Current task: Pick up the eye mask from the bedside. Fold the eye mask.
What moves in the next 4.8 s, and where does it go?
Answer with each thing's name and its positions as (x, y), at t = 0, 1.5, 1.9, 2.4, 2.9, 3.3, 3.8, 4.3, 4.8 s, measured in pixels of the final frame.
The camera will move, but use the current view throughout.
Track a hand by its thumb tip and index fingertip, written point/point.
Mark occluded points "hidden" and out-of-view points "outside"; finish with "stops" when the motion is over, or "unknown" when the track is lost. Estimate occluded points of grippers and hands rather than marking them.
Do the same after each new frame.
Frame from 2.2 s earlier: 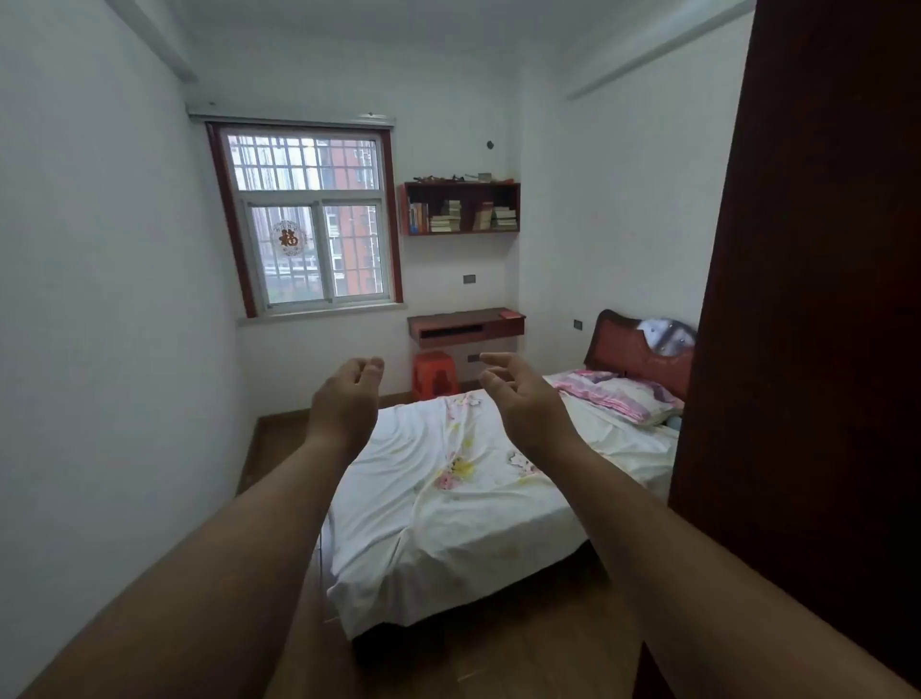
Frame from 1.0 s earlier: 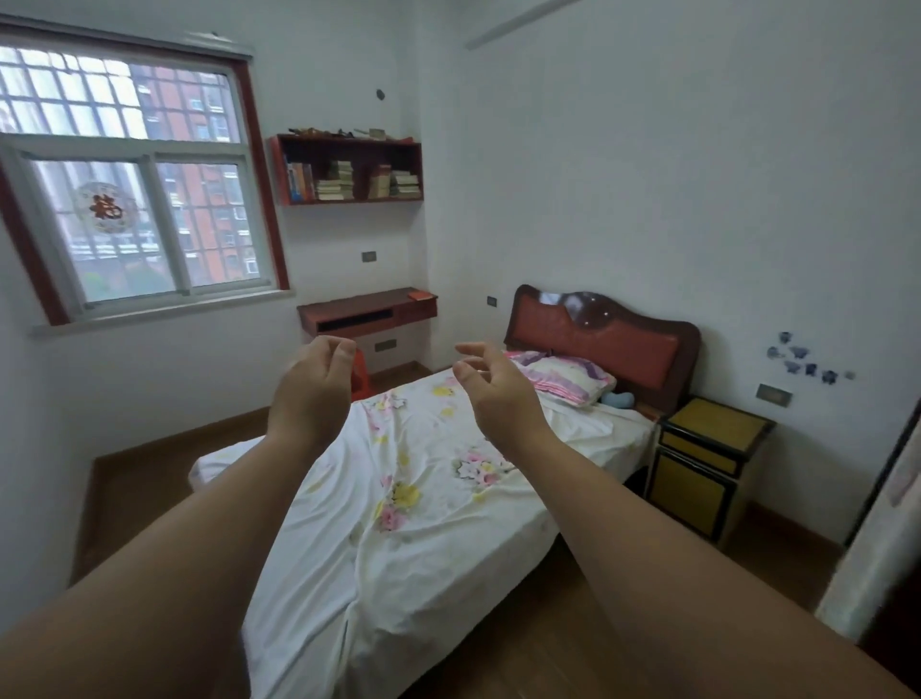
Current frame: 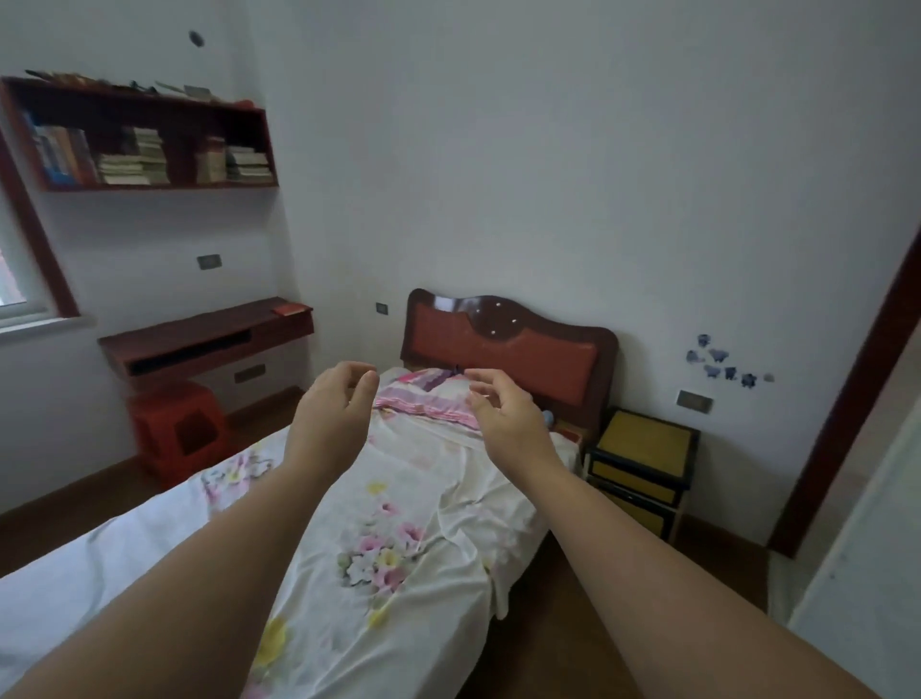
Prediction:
light blue eye mask with black lining: (548, 418) (548, 418) (548, 418) (548, 418) (544, 416) (542, 419) (547, 393) (555, 336) (556, 311)
left hand: (368, 373)/(376, 371) (554, 299)/(552, 305) (545, 311)/(541, 314) (546, 368)/(540, 368) (541, 418)/(536, 411) (535, 418)/(534, 417) (541, 389)/(541, 387) (546, 335)/(545, 334) (547, 304)/(546, 304)
right hand: (473, 389)/(466, 373) (569, 294)/(566, 290) (559, 302)/(557, 300) (554, 343)/(552, 341) (555, 390)/(552, 387) (556, 391)/(553, 388) (561, 373)/(559, 369) (564, 329)/(559, 321) (561, 308)/(558, 303)

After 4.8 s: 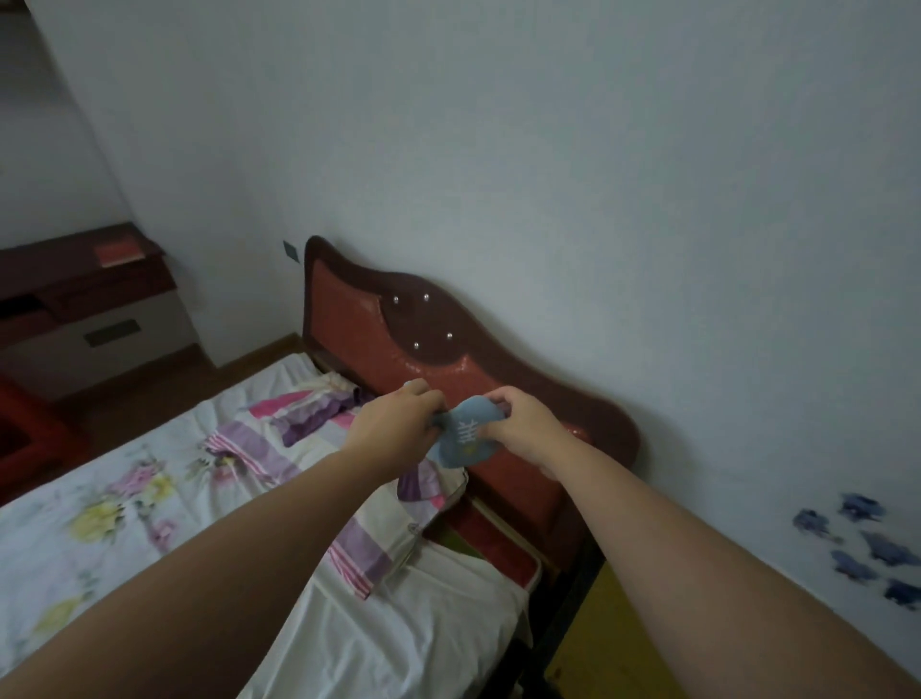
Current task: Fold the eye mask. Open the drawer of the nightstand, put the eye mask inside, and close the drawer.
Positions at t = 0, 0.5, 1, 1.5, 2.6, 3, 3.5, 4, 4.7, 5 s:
light blue eye mask with black lining: (465, 432) (386, 469) (392, 471) (430, 483) (403, 481) (415, 482) (454, 510) (549, 591) outside outside
left hand: (438, 417)/(440, 409) (352, 425)/(403, 458) (356, 450)/(372, 454) (377, 470)/(385, 445) (392, 454)/(390, 448) (374, 463)/(388, 463) (440, 504)/(442, 498) (543, 585)/(539, 574) outside/(673, 694) outside
right hand: (479, 430)/(480, 401) (408, 479)/(393, 473) (448, 501)/(420, 495) (466, 505)/(461, 480) (425, 491)/(395, 470) (418, 471)/(423, 470) (454, 494)/(455, 489) (562, 552)/(553, 570) (695, 679)/(691, 693) outside

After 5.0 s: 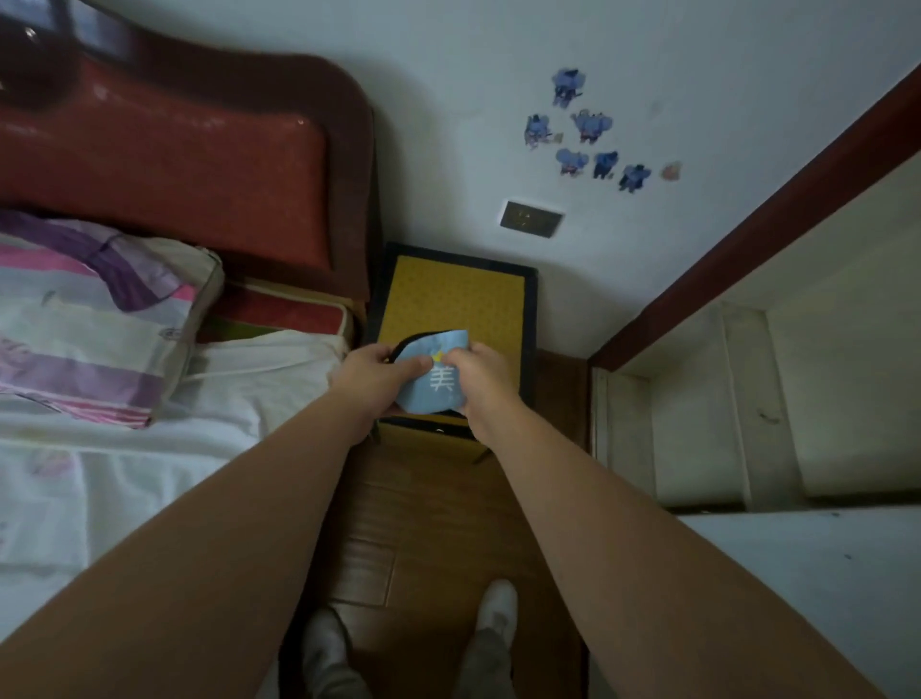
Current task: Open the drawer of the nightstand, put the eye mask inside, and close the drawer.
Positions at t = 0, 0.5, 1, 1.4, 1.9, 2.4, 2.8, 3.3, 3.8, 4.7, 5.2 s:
light blue eye mask with black lining: (430, 373) (439, 426) (482, 415) (477, 400) (476, 400) (473, 400) (470, 401) (468, 415) (454, 446) (441, 432) (447, 425)
yellow nightstand drawer with black trim: (429, 422) (429, 422) (429, 422) (431, 415) (428, 415) (425, 446) (425, 470) (435, 468) stops
left hand: (430, 359)/(420, 360) (441, 412)/(436, 411) (422, 424)/(425, 429) (428, 420)/(432, 419) (431, 421)/(436, 418) (422, 459)/(424, 451) (424, 482)/(417, 471) (470, 480)/(470, 481) (428, 438)/(428, 424) (420, 444)/(419, 419) (400, 448)/(393, 459)
right hand: (441, 360)/(441, 354) (448, 417)/(449, 406) (492, 405)/(493, 397) (486, 388)/(486, 379) (482, 389)/(485, 380) (480, 392)/(482, 380) (478, 392)/(480, 379) (474, 405)/(478, 393) (458, 437)/(466, 432) (448, 451)/(453, 433) (488, 466)/(479, 469)

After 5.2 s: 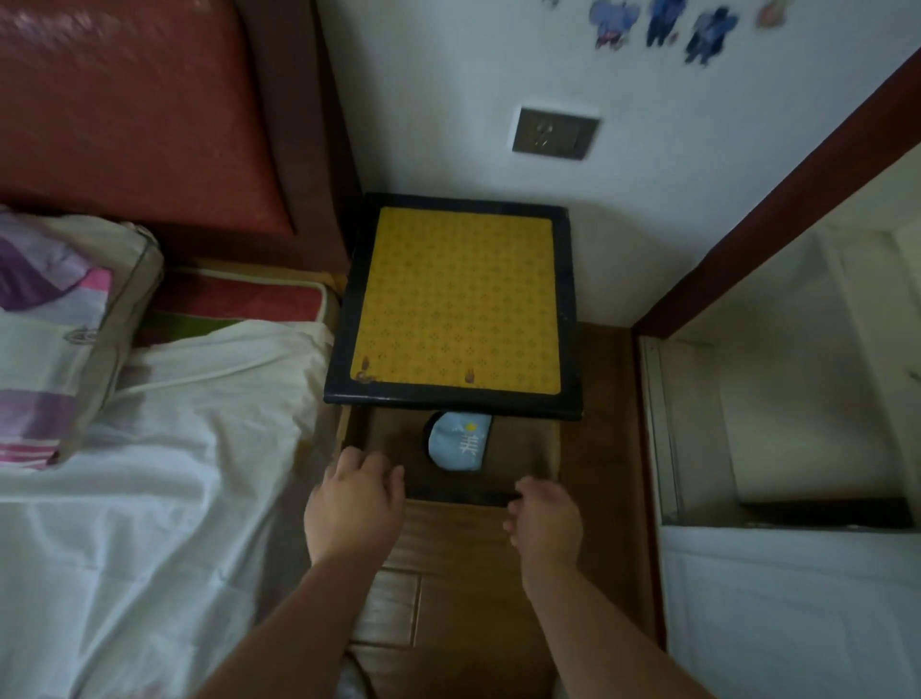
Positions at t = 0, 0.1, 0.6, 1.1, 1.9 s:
yellow nightstand drawer with black trim: (450, 494) (450, 494) (444, 498) (450, 458) (461, 417)
left hand: (397, 469)/(388, 485) (390, 470)/(387, 505) (400, 494)/(396, 496) (398, 463)/(399, 457) (420, 406)/(424, 404)
right hand: (526, 484)/(514, 489) (516, 502)/(501, 509) (492, 514)/(487, 520) (490, 476)/(492, 477) (491, 420)/(492, 418)

